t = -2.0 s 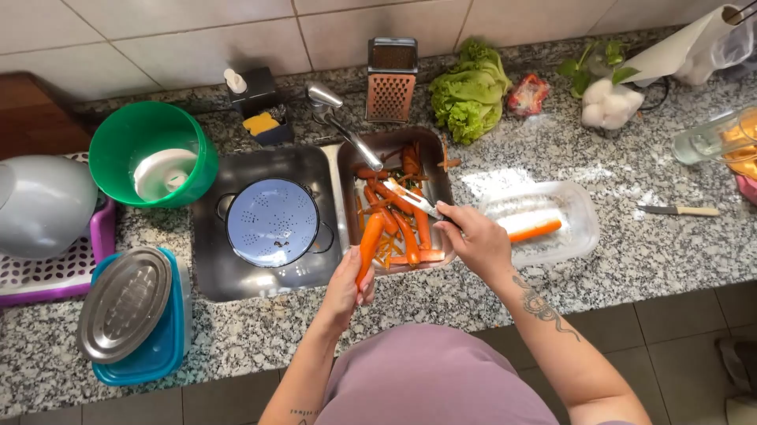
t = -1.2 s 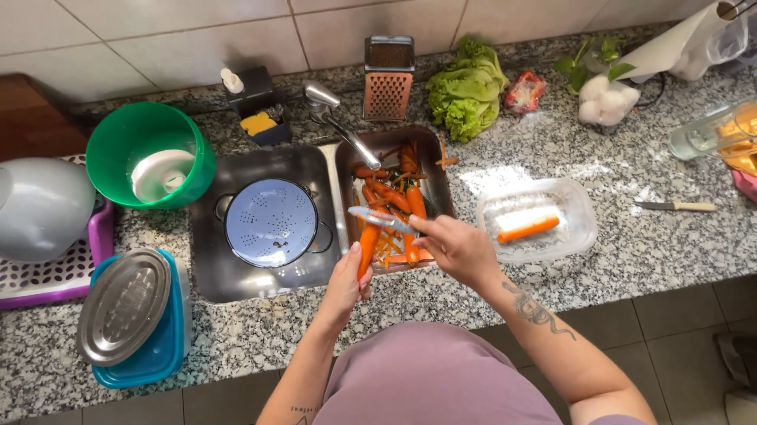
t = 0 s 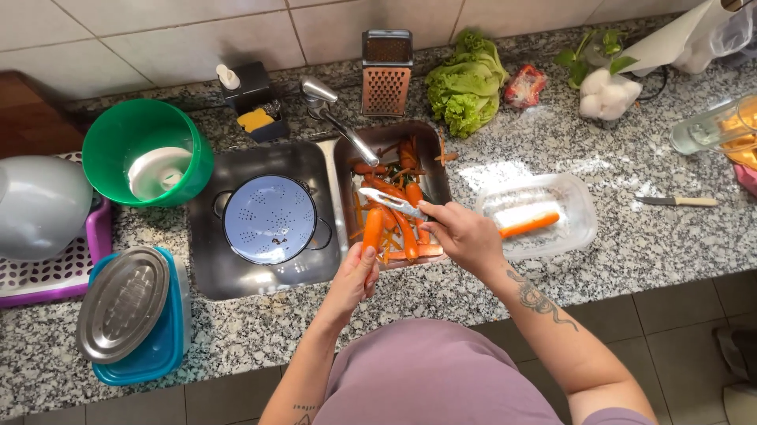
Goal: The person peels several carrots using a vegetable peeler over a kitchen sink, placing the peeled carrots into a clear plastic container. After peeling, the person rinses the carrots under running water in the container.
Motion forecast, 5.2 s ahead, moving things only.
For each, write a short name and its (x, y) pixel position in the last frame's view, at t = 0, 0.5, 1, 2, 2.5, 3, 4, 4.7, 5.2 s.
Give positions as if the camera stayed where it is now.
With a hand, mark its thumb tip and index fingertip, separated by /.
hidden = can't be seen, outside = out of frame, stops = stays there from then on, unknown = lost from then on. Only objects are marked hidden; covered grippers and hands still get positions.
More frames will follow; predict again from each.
metal vegetable peeler with black handle: (406, 208) (412, 202) (388, 238) (403, 235) (414, 214) (401, 220) (415, 207) (417, 204) (402, 229)
long slender carrot: (373, 236) (376, 235) (371, 241) (377, 257) (374, 245) (371, 245) (371, 246) (366, 249) (381, 262)
left hand: (370, 244)/(382, 255) (365, 246)/(381, 259) (360, 243)/(381, 257) (361, 253)/(387, 278) (362, 246)/(383, 265) (356, 241)/(378, 269) (356, 247)/(381, 264) (351, 245)/(377, 267) (372, 255)/(384, 279)
right hand: (424, 225)/(419, 205) (427, 222)/(423, 202) (414, 257)/(406, 236) (425, 256)/(420, 236) (433, 237)/(431, 219) (418, 243)/(415, 224) (428, 225)/(427, 212) (433, 225)/(430, 211) (421, 235)/(413, 233)

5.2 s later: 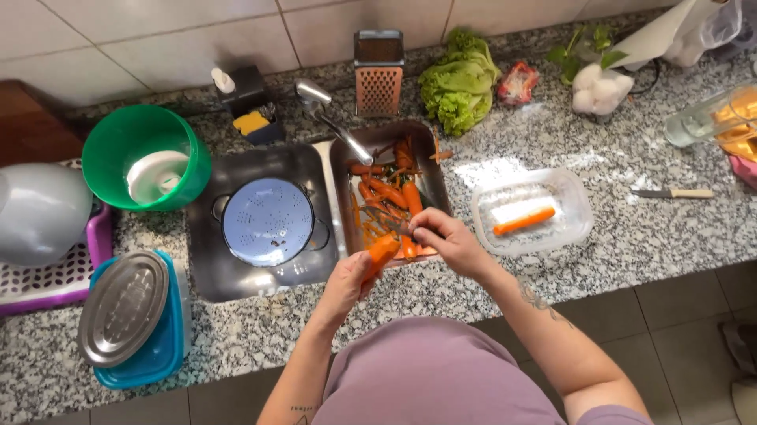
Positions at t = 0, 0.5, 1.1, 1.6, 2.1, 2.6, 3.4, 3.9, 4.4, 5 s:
metal vegetable peeler with black handle: (396, 224) (391, 239) (387, 222) (384, 226) (413, 237) (575, 180) (438, 203) (459, 211) (443, 203) (424, 226)
long slender carrot: (377, 259) (384, 266) (381, 248) (376, 244) (399, 249) (538, 202) (520, 208) stops
short thick carrot: (403, 155) (403, 155) (403, 155) (403, 155) (403, 155) (403, 155) (403, 155) (414, 163) (393, 206) (409, 248)
left hand: (367, 251)/(380, 276) (376, 253)/(376, 281) (374, 238)/(377, 262) (375, 234)/(377, 256) (416, 258)/(404, 247) (372, 240)/(370, 223) (400, 187)/(397, 180) (415, 172)/(406, 159) (388, 216)/(379, 193) (400, 260)/(399, 229)
right hand: (415, 230)/(407, 228) (399, 276)/(401, 246) (393, 234)/(398, 237) (389, 232)/(397, 246) (401, 246)/(408, 236) (552, 189)/(564, 198) (429, 215)/(431, 222) (443, 219)/(447, 222) (428, 218)/(437, 217) (410, 266)/(429, 243)

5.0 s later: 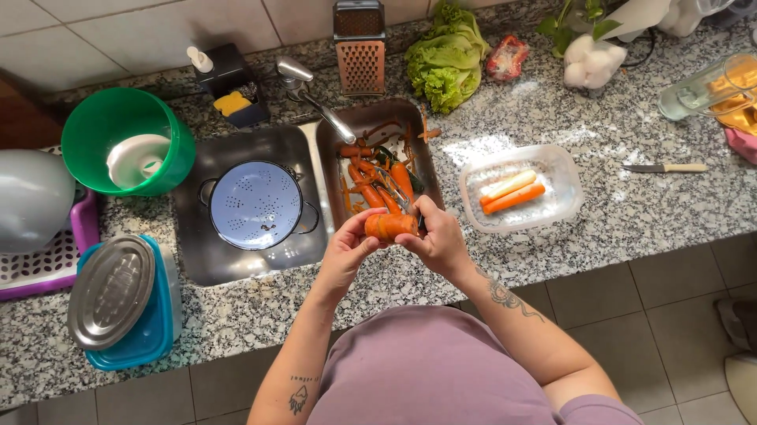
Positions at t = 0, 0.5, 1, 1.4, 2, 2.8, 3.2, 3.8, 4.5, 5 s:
metal vegetable peeler with black handle: (406, 203) (410, 191) (411, 183) (422, 159) (386, 195) (383, 203) (376, 199) (375, 205) (396, 216) (398, 193)
short thick carrot: (390, 226) (386, 208) (365, 204) (361, 208) (362, 217) (377, 225) (374, 216) (372, 219) (354, 207) (371, 223)
left hand: (380, 238)/(380, 207) (381, 226)/(368, 193) (371, 223)/(347, 193) (370, 227)/(340, 192) (352, 224)/(359, 198) (371, 233)/(377, 210) (365, 226)/(364, 203) (373, 227)/(366, 214) (336, 214)/(346, 187) (368, 244)/(360, 214)
right hand: (391, 243)/(412, 221) (399, 215)/(407, 217) (384, 211)/(403, 189) (401, 191)/(415, 179) (377, 230)/(391, 217) (373, 250)/(401, 220) (373, 235)/(399, 221) (376, 223)/(394, 226) (366, 227)/(370, 197) (383, 214)/(379, 200)

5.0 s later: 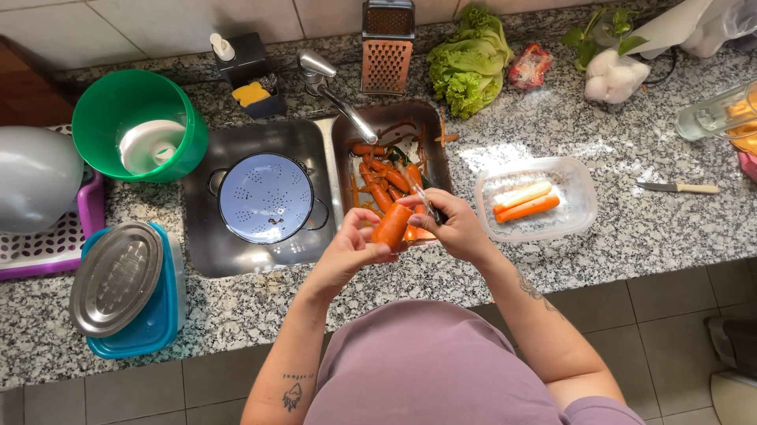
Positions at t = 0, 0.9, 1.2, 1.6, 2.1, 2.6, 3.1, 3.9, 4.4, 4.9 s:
metal vegetable peeler with black handle: (422, 197) (386, 241) (416, 172) (383, 224) (405, 187) (416, 163) (285, 143) (417, 169) (380, 231) (409, 182)
short thick carrot: (392, 226) (374, 225) (366, 222) (370, 215) (361, 218) (363, 219) (347, 222) (373, 223) (368, 218) (367, 219)
chrome faucet spout: (350, 116) (350, 116) (350, 116) (350, 116) (350, 116) (350, 116) (305, 117) (304, 126) stops
left hand: (389, 247)/(381, 216) (392, 251)/(379, 232) (381, 235)/(377, 225) (385, 236)/(375, 226) (377, 230)/(374, 224) (370, 230)/(373, 220) (369, 234)/(361, 225) (390, 245)/(380, 224) (384, 244)/(376, 234) (368, 223)/(378, 222)
right hand: (406, 218)/(402, 203) (415, 258)/(401, 236) (435, 194)/(429, 174) (411, 241)/(399, 220) (425, 211)/(417, 188) (427, 182)/(427, 159) (298, 167)/(308, 162) (434, 184)/(430, 176) (409, 246)/(400, 231) (428, 201)/(422, 187)

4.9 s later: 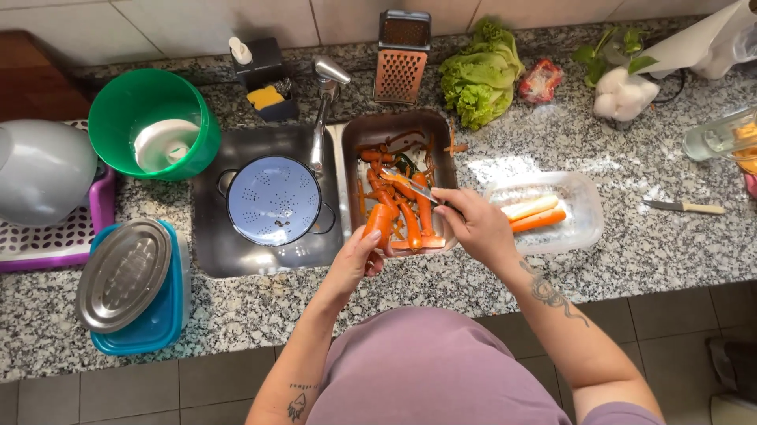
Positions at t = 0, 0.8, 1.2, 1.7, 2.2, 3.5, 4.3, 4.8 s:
metal vegetable peeler with black handle: (420, 190) (423, 186) (411, 192) (398, 205) (406, 201) (396, 194) (419, 183) (385, 230)
left hand: (378, 230)/(387, 229) (383, 237)/(379, 233) (388, 243)/(384, 231) (404, 247)/(399, 229) (393, 243)/(383, 234) (401, 244)/(381, 236) (386, 229)/(381, 238) (382, 234)/(384, 238)
right hand: (439, 210)/(433, 196) (442, 205)/(437, 191) (429, 209)/(423, 195) (399, 215)/(395, 196) (430, 218)/(416, 204) (396, 219)/(396, 204) (438, 202)/(431, 183) (410, 247)/(401, 226)

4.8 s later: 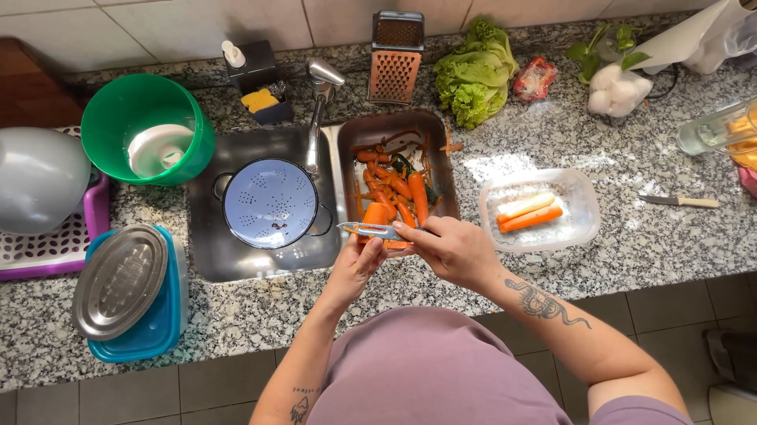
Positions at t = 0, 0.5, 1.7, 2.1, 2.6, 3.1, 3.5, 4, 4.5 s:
metal vegetable peeler with black handle: (383, 233) (393, 202) (404, 233) (397, 237) (394, 220) (391, 206) (399, 212) (392, 228) (391, 209)
short thick carrot: (373, 221) (362, 223) (369, 227) (374, 230) (371, 234) (387, 245) (378, 235) (379, 236) (383, 240)
left hand: (381, 236)/(383, 241) (357, 227)/(382, 237) (348, 216)/(378, 214) (394, 244)/(388, 240) (385, 253)/(383, 246) (403, 264)/(404, 252) (398, 249)/(388, 237) (402, 253)/(386, 245) (410, 259)/(383, 213)
right hand: (409, 249)/(399, 228) (416, 222)/(405, 205) (398, 229)/(390, 224) (420, 252)/(412, 232) (418, 238)/(411, 218) (393, 228)/(391, 233) (420, 227)/(411, 206) (421, 241)/(410, 220) (392, 230)/(387, 222)

